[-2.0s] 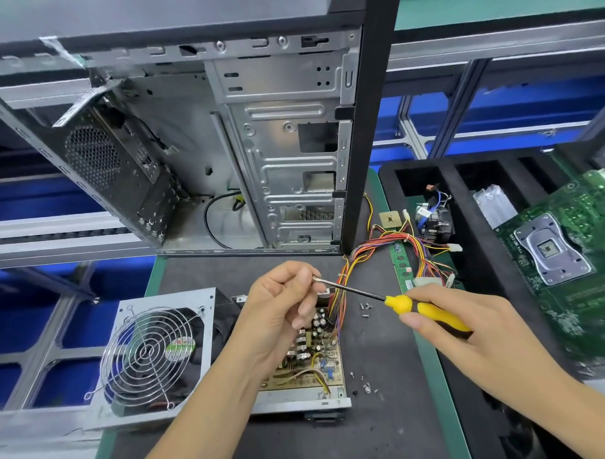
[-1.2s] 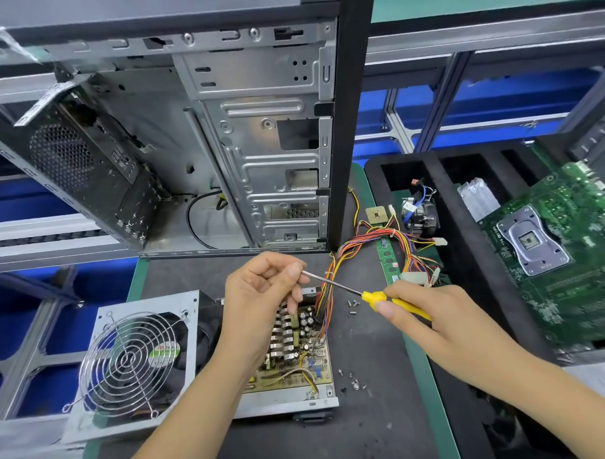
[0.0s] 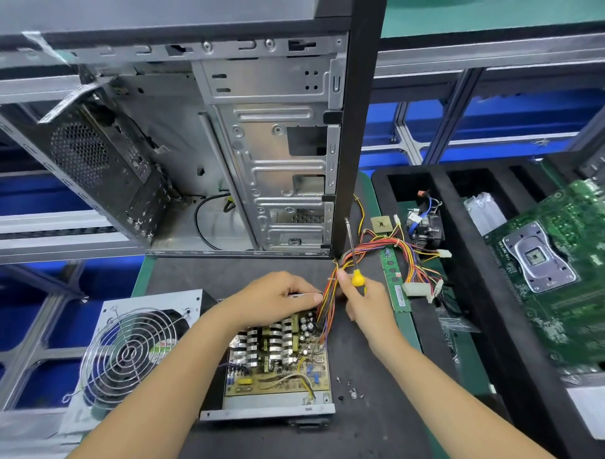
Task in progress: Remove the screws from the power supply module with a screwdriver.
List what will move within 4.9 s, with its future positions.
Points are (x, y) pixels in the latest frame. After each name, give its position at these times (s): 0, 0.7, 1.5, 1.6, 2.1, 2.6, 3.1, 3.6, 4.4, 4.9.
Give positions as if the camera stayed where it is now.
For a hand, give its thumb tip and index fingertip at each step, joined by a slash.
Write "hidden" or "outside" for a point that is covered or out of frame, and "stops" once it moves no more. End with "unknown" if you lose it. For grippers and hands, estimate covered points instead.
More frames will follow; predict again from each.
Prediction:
yellow and black screwdriver: (357, 275) (379, 282) (333, 303) (330, 304) (358, 292) (366, 308) (376, 305) (382, 281) (371, 328) (361, 369)
bundle of colored power supply wires: (369, 247) (384, 249) (332, 248) (326, 249) (251, 243) (232, 244) (233, 237) (230, 237) (184, 252) (205, 249)
small silver screw: (347, 221) hidden hidden hidden hidden (323, 268) (326, 277) (355, 229) (327, 293) (303, 352)
left hand: (321, 297)/(316, 312) (321, 289)/(325, 306) (297, 287)/(327, 252) (313, 285)/(328, 255) (252, 284)/(240, 299) (262, 283)/(204, 297) (301, 287)/(291, 277) (249, 237)/(237, 227) (190, 256)/(170, 232) (288, 300)/(282, 311)
right hand: (338, 269)/(338, 297) (346, 283)/(344, 295) (307, 306)/(310, 286) (303, 307)/(304, 288) (334, 297)/(336, 301) (343, 315)/(346, 322) (352, 316)/(358, 322) (362, 277)/(354, 289) (349, 344)/(356, 344) (344, 391)/(353, 389)

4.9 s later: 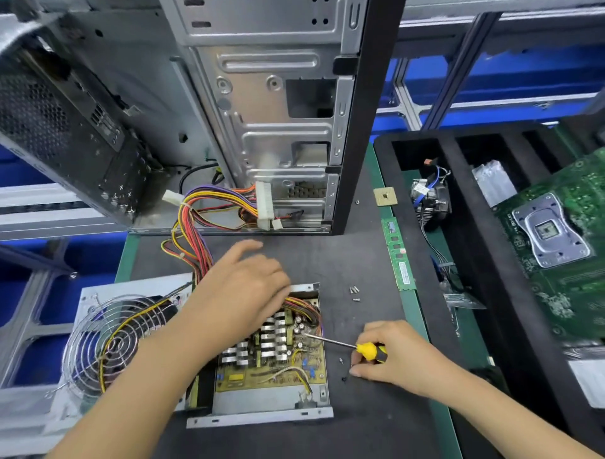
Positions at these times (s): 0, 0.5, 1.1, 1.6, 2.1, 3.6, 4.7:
yellow and black screwdriver: (366, 350) (396, 301) (374, 280) (384, 268) (383, 270) (396, 274) (343, 285)
small silver screw: (304, 334) (373, 233) (319, 224) (296, 264) (298, 270) (338, 296) hidden
left hand: (290, 285)/(282, 294) (340, 322)/(340, 312) (317, 282)/(323, 279) (295, 270)/(297, 268) (295, 274)/(299, 273) (307, 298)/(295, 268) (306, 287)/(294, 281)
right hand: (348, 373)/(358, 370) (361, 322)/(361, 327) (344, 291)/(356, 308) (358, 280)/(405, 280) (360, 285)/(408, 275) (390, 277)/(387, 265) (344, 274)/(349, 272)

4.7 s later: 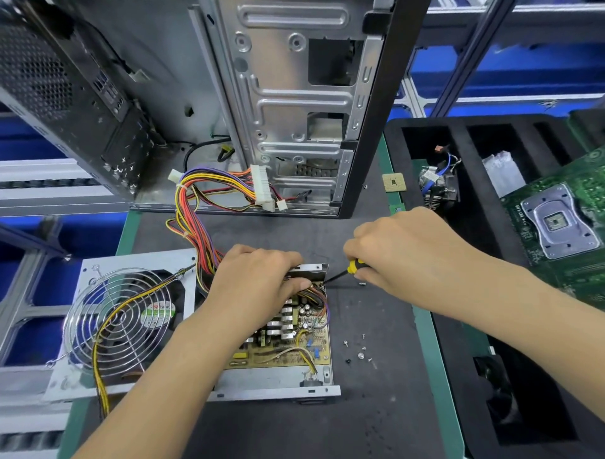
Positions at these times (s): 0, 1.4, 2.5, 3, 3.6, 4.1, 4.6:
yellow and black screwdriver: (354, 267) (344, 268) hidden hidden hidden (335, 280) hidden
left hand: (315, 269)/(301, 263) (313, 269)/(295, 268) (312, 269)/(304, 255) (310, 269)/(296, 262) (311, 270)/(298, 267) (310, 271)/(291, 272) (311, 270)/(299, 263)
right hand: (355, 256)/(359, 255) (353, 260)/(339, 239) unknown

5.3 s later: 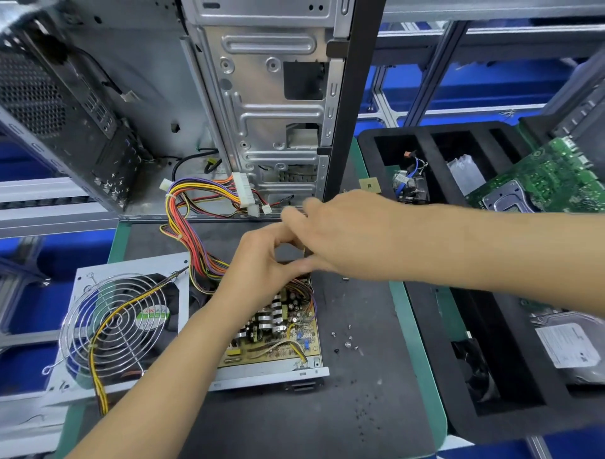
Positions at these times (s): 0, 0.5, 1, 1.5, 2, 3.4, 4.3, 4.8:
yellow and black screwdriver: hidden (311, 253) (311, 253) (311, 252) (281, 212) (333, 242) (336, 247) (334, 247)
left hand: (333, 266)/(317, 252) (325, 262)/(321, 244) (344, 268)/(346, 253) (327, 269)/(334, 256) (304, 219)/(308, 210) (349, 264)/(344, 248) (328, 258)/(335, 243) (327, 257)/(335, 241)
right hand: (297, 250)/(290, 223) (326, 222)/(313, 224) (302, 245)/(319, 231) (293, 250)/(320, 233) (323, 285)/(304, 277) (344, 195)/(357, 216) (318, 243)/(336, 231) (317, 243)/(332, 228)

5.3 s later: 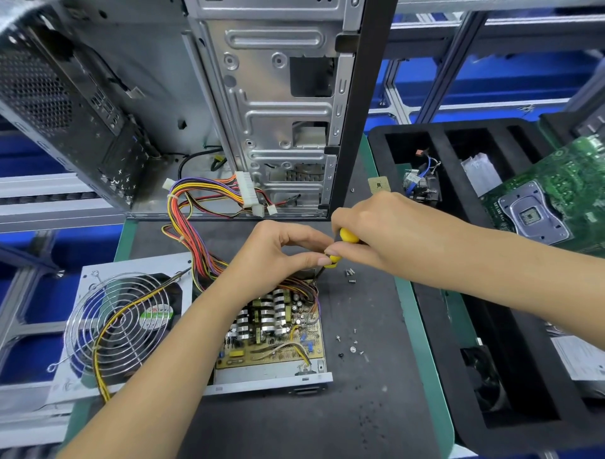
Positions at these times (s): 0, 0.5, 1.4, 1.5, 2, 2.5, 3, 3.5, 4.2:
yellow and black screwdriver: (338, 252) (337, 252) (324, 252) (321, 262) (327, 266) (335, 263) (351, 268) (398, 276) (327, 298)
left hand: (332, 259)/(343, 244) (331, 258)/(343, 243) (337, 276)/(334, 255) (331, 277)/(332, 261) (328, 276)/(323, 267) (327, 266)/(335, 257) (322, 264)/(329, 250) (312, 268)/(301, 262) (300, 273)/(284, 277)
right hand: (321, 246)/(337, 231) (320, 247)/(338, 230) (321, 258)/(320, 238) (344, 251)/(321, 250) unknown

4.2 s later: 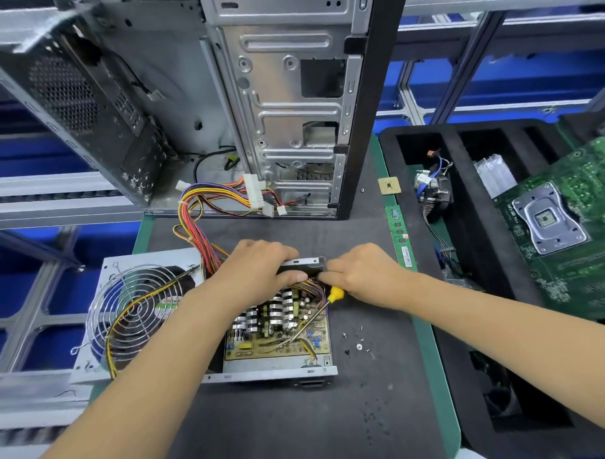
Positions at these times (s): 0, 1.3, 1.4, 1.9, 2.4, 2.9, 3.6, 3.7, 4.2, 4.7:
yellow and black screwdriver: (335, 295) (375, 286) (370, 267) (359, 236) (383, 216) (375, 227) (366, 217) (365, 220) (404, 233) (359, 258)
small silver screw: hidden hidden hidden hidden (294, 217) (293, 217) (284, 192) (286, 194) (328, 249) hidden
left hand: (308, 269)/(292, 273) (329, 264)/(330, 270) (341, 260)/(339, 281) (337, 246)/(336, 251) (289, 221)/(303, 215) (287, 220)/(302, 213) (281, 195)/(299, 188) (282, 197)/(301, 190) (302, 248)/(302, 226) (315, 277)/(305, 262)
right hand: (349, 283)/(336, 285) (356, 293)/(359, 289) (355, 269)/(350, 266) (333, 257)/(350, 234) (373, 231)/(384, 221) (361, 241)/(378, 232) (369, 218)/(363, 228) (368, 216)/(361, 231) (410, 238)/(408, 230) (354, 252)/(356, 246)

